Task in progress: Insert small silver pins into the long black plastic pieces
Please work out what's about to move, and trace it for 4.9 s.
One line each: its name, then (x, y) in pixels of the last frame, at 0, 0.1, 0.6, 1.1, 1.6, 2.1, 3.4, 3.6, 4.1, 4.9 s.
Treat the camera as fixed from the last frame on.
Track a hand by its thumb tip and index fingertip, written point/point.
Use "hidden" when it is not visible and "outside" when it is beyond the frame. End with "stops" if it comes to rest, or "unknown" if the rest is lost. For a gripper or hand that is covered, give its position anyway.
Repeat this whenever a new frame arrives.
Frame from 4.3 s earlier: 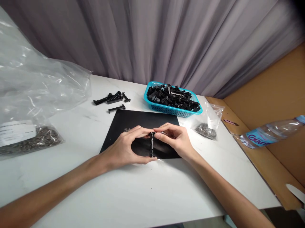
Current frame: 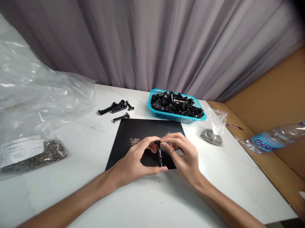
thin silver metal tool: (174, 150) (174, 149) (169, 158) (172, 155) (173, 155) hidden (177, 157) (177, 158) (173, 161) (170, 159)
right hand: (166, 144)/(161, 144) (165, 144)/(161, 145) (167, 146)/(161, 145) (164, 144)/(162, 144) (165, 144)/(163, 148) (168, 145)/(164, 148) (168, 146)/(167, 147) (168, 147)/(166, 149) (168, 147)/(167, 151) (166, 145)/(165, 149)

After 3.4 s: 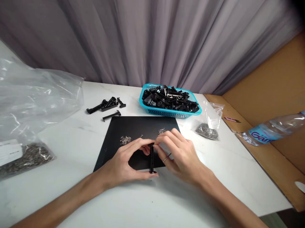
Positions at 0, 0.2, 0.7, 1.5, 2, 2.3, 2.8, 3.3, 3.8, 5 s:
long black plastic piece: (152, 158) (152, 159) (152, 159) (151, 158) (152, 156) (151, 157) (151, 158) (152, 160) (150, 154) (146, 147)
thin silver metal tool: (167, 157) (167, 158) (163, 161) (161, 159) hidden hidden hidden hidden (157, 144) (155, 139)
left hand: (155, 174)/(154, 144) (156, 176)/(155, 145) (154, 173)/(154, 144) (154, 170)/(153, 143) (155, 173)/(153, 144) (153, 171)/(155, 146) (154, 172)/(156, 145) (154, 172)/(156, 146) (155, 166)/(153, 141) (150, 154)/(147, 138)
right hand: (158, 146)/(157, 147) (158, 147)/(156, 148) (158, 146)/(157, 151) (156, 145)/(156, 149) (162, 140)/(161, 140) (154, 144)/(156, 146) (152, 147)/(156, 149) (151, 146)/(157, 150) (162, 137)/(158, 142) (147, 142)/(152, 142)

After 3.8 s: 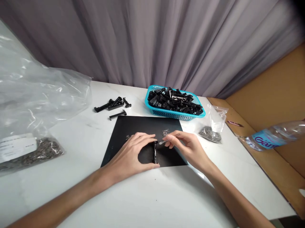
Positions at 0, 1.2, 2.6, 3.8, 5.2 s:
long black plastic piece: (155, 153) (151, 145) hidden hidden hidden
long black plastic piece: (118, 115) (118, 115) (120, 114) (146, 138) (147, 141)
left hand: (159, 165)/(158, 141) (154, 153)/(153, 137) (126, 118)/(126, 108) (149, 149)/(150, 125) (149, 148)/(152, 126)
right hand: (168, 136)/(163, 141) (153, 140)/(157, 141) (146, 144)/(144, 136) (155, 143)/(155, 144) (155, 146)/(155, 143)

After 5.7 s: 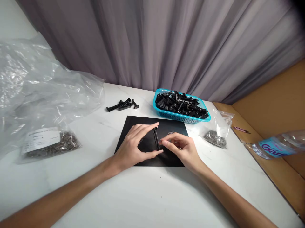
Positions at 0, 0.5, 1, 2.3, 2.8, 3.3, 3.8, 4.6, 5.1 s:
left hand: (160, 148)/(160, 125) (159, 148)/(158, 127) (158, 144)/(153, 122) (158, 145)/(155, 126) (155, 144)/(155, 125) (157, 146)/(157, 126) (159, 148)/(157, 127) (155, 149)/(153, 125) (155, 148)/(154, 122)
right hand: (163, 142)/(162, 143) (163, 142)/(164, 143) (162, 143)/(161, 145) (163, 143)/(162, 145) (162, 143)/(160, 145) (162, 143)/(162, 147) stops

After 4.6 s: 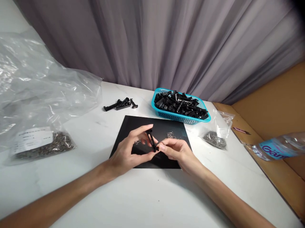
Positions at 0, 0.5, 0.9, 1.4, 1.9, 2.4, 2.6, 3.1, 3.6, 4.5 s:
long black plastic piece: (152, 141) (152, 139) (152, 137) (154, 139) (154, 141) (154, 140) (154, 141) (155, 143) (156, 147) (156, 146)
left hand: (153, 151)/(151, 126) (153, 149)/(152, 123) (153, 146)/(152, 123) (155, 145)/(156, 126) (155, 148)/(158, 128) (152, 147)/(157, 127) (153, 148)/(158, 129) (154, 150)/(158, 131) (156, 155)/(162, 136) (156, 154)/(161, 133)
right hand: (160, 145)/(157, 151) (160, 146)/(158, 150) (161, 145)/(158, 146) (162, 147)/(157, 145) (161, 150)/(156, 147) (161, 153)/(157, 152) (163, 149)/(157, 149) (162, 154)/(157, 155) (161, 160)/(157, 161) (161, 154)/(160, 155)

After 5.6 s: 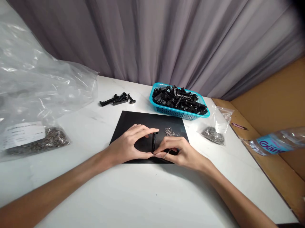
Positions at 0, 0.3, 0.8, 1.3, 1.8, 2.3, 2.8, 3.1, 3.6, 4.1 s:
long black plastic piece: (153, 143) (153, 144) (152, 145) (150, 138) (149, 137) (146, 138) (147, 139) (147, 131) stops
thin silver metal tool: (167, 153) (167, 151) (167, 147) (167, 143) (157, 144) (154, 145) (153, 147) (168, 136) (184, 124) hidden
left hand: (153, 150)/(160, 131) (152, 151)/(159, 132) (152, 151)/(159, 134) (152, 148)/(153, 127) (151, 146)/(152, 127) (148, 146)/(149, 129) (147, 147)/(150, 129) (151, 142)/(148, 123) stops
right hand: (157, 155)/(155, 157) (154, 156)/(156, 154) (152, 157)/(155, 157) (171, 132)/(164, 141) (165, 138)/(159, 144) (163, 143)/(153, 147) (160, 146)/(151, 151) (188, 121)/(179, 129) (178, 130)/(168, 124) (171, 146)/(166, 143)

